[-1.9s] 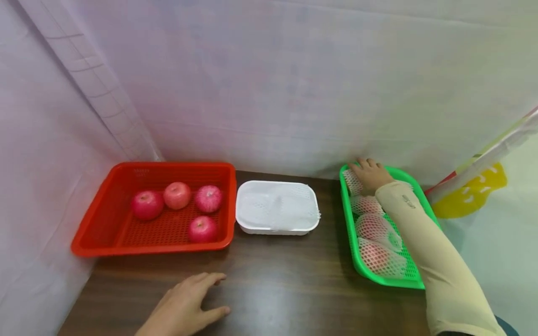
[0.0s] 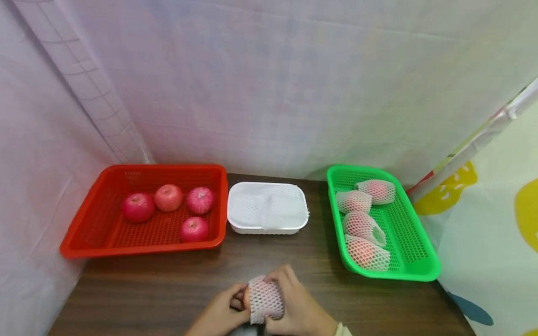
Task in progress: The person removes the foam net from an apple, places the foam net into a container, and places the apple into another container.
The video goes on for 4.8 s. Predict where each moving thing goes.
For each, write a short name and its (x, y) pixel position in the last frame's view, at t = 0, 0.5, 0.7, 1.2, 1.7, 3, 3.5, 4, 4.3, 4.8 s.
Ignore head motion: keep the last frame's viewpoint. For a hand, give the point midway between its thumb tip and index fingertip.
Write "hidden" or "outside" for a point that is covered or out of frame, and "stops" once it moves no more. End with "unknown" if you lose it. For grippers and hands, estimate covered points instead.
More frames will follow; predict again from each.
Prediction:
red-yellow apple with stem: (264, 300) (256, 307) (256, 306) (259, 309) (235, 284) (199, 262) (135, 226) (134, 230) stops
white foam net: (266, 300) (254, 307) (254, 306) (259, 308) (280, 264) (251, 188) stops
left hand: (253, 300) (245, 299) (246, 297) (250, 300) (229, 276) (192, 254) (129, 220) unknown
right hand: (264, 300) (257, 304) (259, 303) (270, 303) (294, 253) (281, 210) (304, 265) (308, 267) (308, 269) (315, 265)

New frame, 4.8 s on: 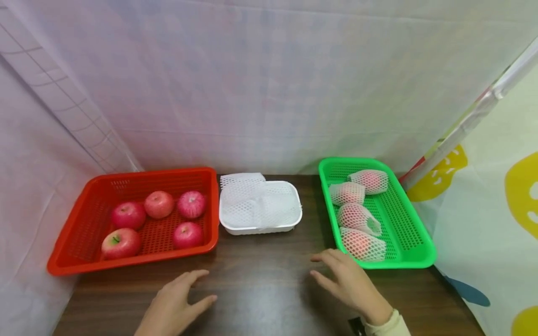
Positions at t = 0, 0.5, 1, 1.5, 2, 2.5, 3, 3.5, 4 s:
streaked pink-red apple: (371, 181) (371, 181) (363, 180) (363, 171) (295, 280) (258, 307) (248, 305) (227, 299) (224, 304)
white foam net: (368, 181) (368, 181) (358, 179) (358, 171) (290, 280) (254, 307) (250, 306) (273, 223) (261, 206)
left hand: (211, 285) (222, 294) (225, 295) (227, 293) (237, 298) (247, 303) (242, 303) (228, 297) (225, 301)
right hand: (312, 262) (365, 177) (362, 179) (363, 176) (298, 275) (260, 303) (254, 304) (289, 226) (267, 203)

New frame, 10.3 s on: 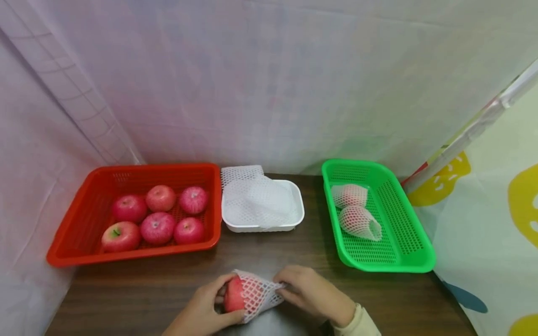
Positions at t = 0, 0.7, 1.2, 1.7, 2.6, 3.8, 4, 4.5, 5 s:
coral-red apple: (241, 295) (229, 301) (229, 302) (227, 296) (178, 206) (176, 211) stops
white foam net: (257, 295) (265, 167) (254, 200) (261, 198) stops
left hand: (240, 292) (230, 298) (230, 300) (227, 292) (179, 203) (226, 293) (228, 294) (230, 300) (233, 299)
right hand: (274, 286) (278, 173) (258, 211) (278, 224) (293, 262) (320, 240) (344, 207) (348, 224) (355, 211)

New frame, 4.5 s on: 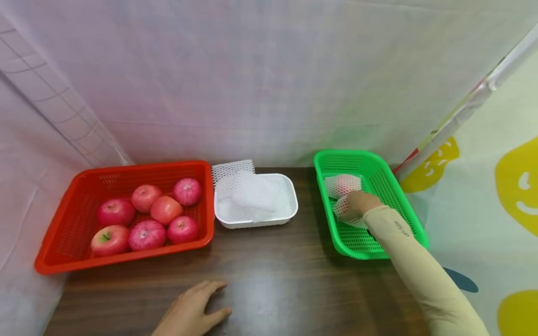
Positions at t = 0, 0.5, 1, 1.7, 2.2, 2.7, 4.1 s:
deep red apple: (350, 207) (354, 204) (315, 243) (271, 289) (261, 295) (253, 295) (230, 298)
white foam net: (346, 209) (350, 205) (311, 243) (268, 290) (259, 296) (257, 296) (238, 198)
left hand: (228, 298) (231, 297) (236, 289) (247, 288) (249, 297) (244, 292) (228, 293)
right hand: (343, 215) (349, 202) (309, 241) (267, 287) (256, 293) (256, 293) (246, 209)

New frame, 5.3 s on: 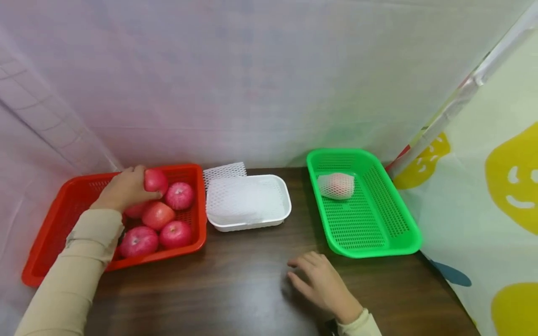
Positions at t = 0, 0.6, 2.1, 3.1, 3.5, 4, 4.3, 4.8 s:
pale red apple: (338, 186) (338, 186) (336, 185) (314, 237) (285, 283) (270, 287) (257, 295) (246, 293)
white foam net: (335, 186) (335, 186) (331, 186) (305, 238) (276, 283) (263, 287) (251, 297) (248, 295)
left hand: (154, 184) (163, 207) (223, 292) (235, 290) (240, 293) (248, 287) (257, 287) (243, 287)
right hand: (286, 269) (284, 272) (329, 182) (310, 235) (282, 279) (265, 285) (255, 289) (259, 290)

